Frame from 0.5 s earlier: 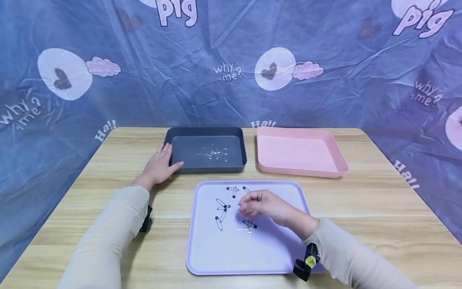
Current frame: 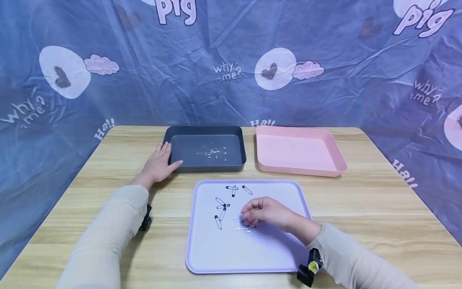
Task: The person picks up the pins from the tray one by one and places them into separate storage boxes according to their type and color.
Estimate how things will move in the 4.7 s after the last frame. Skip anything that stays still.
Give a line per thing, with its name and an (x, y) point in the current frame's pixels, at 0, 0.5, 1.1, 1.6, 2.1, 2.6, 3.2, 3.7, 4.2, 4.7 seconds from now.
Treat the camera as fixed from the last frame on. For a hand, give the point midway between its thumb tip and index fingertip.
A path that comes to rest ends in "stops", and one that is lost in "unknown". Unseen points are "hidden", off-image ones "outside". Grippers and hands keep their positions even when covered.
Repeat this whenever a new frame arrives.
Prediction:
silver safety pin: (243, 230) (243, 230) (243, 230) (243, 234) (246, 223) (241, 212) (236, 201) (233, 183) (231, 161) (228, 151)
right hand: (248, 219) (249, 225) (250, 233) (252, 237) (253, 225) (250, 217) (241, 204) (238, 183) (238, 166) (234, 154)

